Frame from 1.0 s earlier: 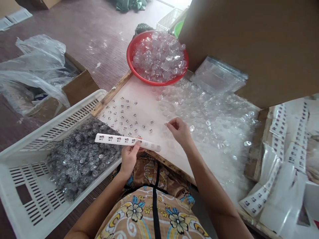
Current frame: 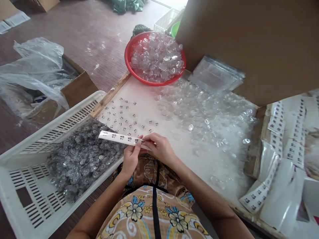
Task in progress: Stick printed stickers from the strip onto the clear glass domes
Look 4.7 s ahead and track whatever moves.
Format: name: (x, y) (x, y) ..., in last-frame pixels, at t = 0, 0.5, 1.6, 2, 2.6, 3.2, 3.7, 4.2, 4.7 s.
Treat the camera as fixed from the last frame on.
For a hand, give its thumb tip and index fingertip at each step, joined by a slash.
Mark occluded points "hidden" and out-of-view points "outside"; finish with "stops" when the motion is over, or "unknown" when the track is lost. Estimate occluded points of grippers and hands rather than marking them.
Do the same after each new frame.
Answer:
white sticker strip: (130, 140) (134, 140) (142, 143) (144, 143) (143, 144) (143, 143) (146, 144) (149, 145) (149, 144)
right hand: (145, 143)/(142, 143) (168, 132)/(169, 134) (151, 148)/(148, 145) (151, 146)/(148, 143) (175, 127)/(177, 129) (166, 124)/(163, 120) (149, 142)/(148, 143) (157, 141)/(158, 142) (175, 134)/(176, 136)

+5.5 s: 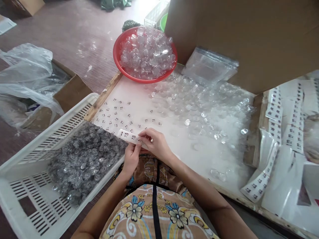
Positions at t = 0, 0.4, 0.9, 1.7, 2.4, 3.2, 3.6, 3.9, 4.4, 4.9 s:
white sticker strip: (146, 143) (147, 144) (146, 145) (145, 141) (152, 146) (147, 144) (143, 144) (137, 143) (114, 139) (112, 140)
left hand: (141, 143)/(142, 140) (145, 144)/(144, 142) (143, 143)/(142, 141) (148, 143)/(147, 140) (150, 145)/(148, 144) (144, 142)/(143, 141) (140, 142)/(138, 140) (133, 141)/(131, 139) (107, 139)/(105, 137) (104, 140)/(102, 138)
right hand: (142, 138)/(139, 138) (147, 138)/(145, 142) (179, 131)/(178, 132) (142, 135)/(142, 132) (140, 138)/(138, 140) (172, 140)/(172, 141) (161, 133)/(162, 126) (154, 139)/(160, 120) (136, 115)/(135, 104) (123, 116)/(121, 106)

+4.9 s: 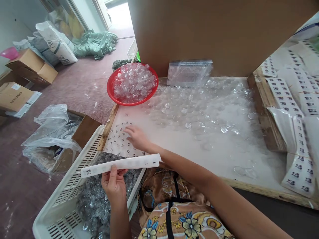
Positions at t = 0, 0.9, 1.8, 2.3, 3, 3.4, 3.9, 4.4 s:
white sticker strip: (121, 164) (142, 158) (142, 158) (145, 159) (145, 160) (146, 161) (147, 158) (147, 161)
left hand: (114, 166)/(113, 164) (135, 158)/(132, 154) (136, 158)/(133, 155) (139, 159)/(135, 156) (138, 160)/(136, 157) (139, 161)/(136, 158) (141, 157)/(138, 154) (141, 160)/(138, 157)
right hand: (128, 138)/(124, 131) (163, 134)/(160, 130) (178, 142)/(175, 141) (170, 145)/(168, 140) (165, 141)/(165, 135) (161, 134)/(158, 132) (175, 147)/(173, 141) (175, 138)/(172, 136)

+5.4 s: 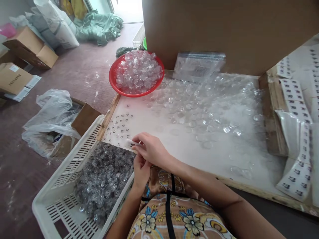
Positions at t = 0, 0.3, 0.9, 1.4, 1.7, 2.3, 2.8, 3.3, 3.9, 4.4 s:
white sticker strip: (150, 153) (158, 156) (158, 156) (145, 159) (146, 160) (138, 178) (141, 200) (127, 151) (125, 155) (127, 158)
small printed sticker: hidden hidden hidden hidden hidden hidden hidden hidden (154, 144) (158, 150)
right hand: (133, 148)/(133, 144) (134, 147)/(134, 149) (135, 146)/(133, 150) (155, 138)/(156, 139) (154, 139)/(154, 140) (143, 134)/(140, 132) (140, 147)/(131, 148) (154, 151)/(153, 152) (158, 143)/(157, 143) (160, 148)/(158, 149)

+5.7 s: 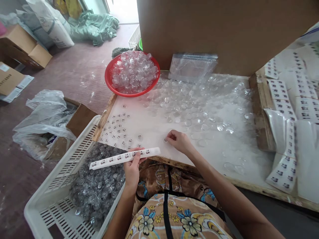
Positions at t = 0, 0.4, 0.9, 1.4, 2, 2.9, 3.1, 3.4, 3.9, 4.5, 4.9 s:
white sticker strip: (125, 157) (125, 156) (128, 154) (130, 156) (130, 155) (132, 155) stops
small printed sticker: (165, 139) (163, 139) (160, 140) (156, 140) stops
small printed sticker: hidden hidden (152, 149) (173, 131) (170, 135) (164, 140) stops
small printed sticker: hidden hidden hidden hidden hidden (157, 127) (155, 128) (154, 130) (151, 133) stops
right hand: (167, 138)/(168, 140) (161, 140)/(159, 137) (155, 145)/(155, 147) (174, 130)/(175, 131) (161, 139)/(159, 136) (158, 127)/(159, 128) (159, 128)/(157, 128) (155, 130)/(152, 125) (170, 121)/(167, 119) (170, 122)/(167, 119) (167, 120)/(165, 118)

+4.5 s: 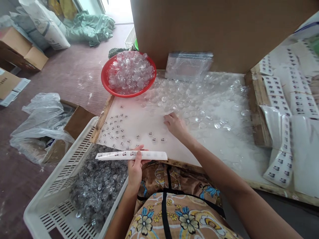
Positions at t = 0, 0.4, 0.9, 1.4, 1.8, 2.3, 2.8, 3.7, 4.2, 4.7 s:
white sticker strip: (132, 155) (132, 155) (131, 155) (134, 153) (140, 152) (142, 152) (142, 153) (142, 152) (145, 154) (145, 153)
right hand: (168, 121)/(165, 119) (166, 119)/(163, 117) (173, 123)/(171, 123) (151, 153)/(148, 152) (148, 150)/(147, 151) (165, 128)/(166, 130) (165, 132)/(163, 132) (143, 150)/(142, 152) (163, 124)/(163, 125) (158, 133)/(154, 126)

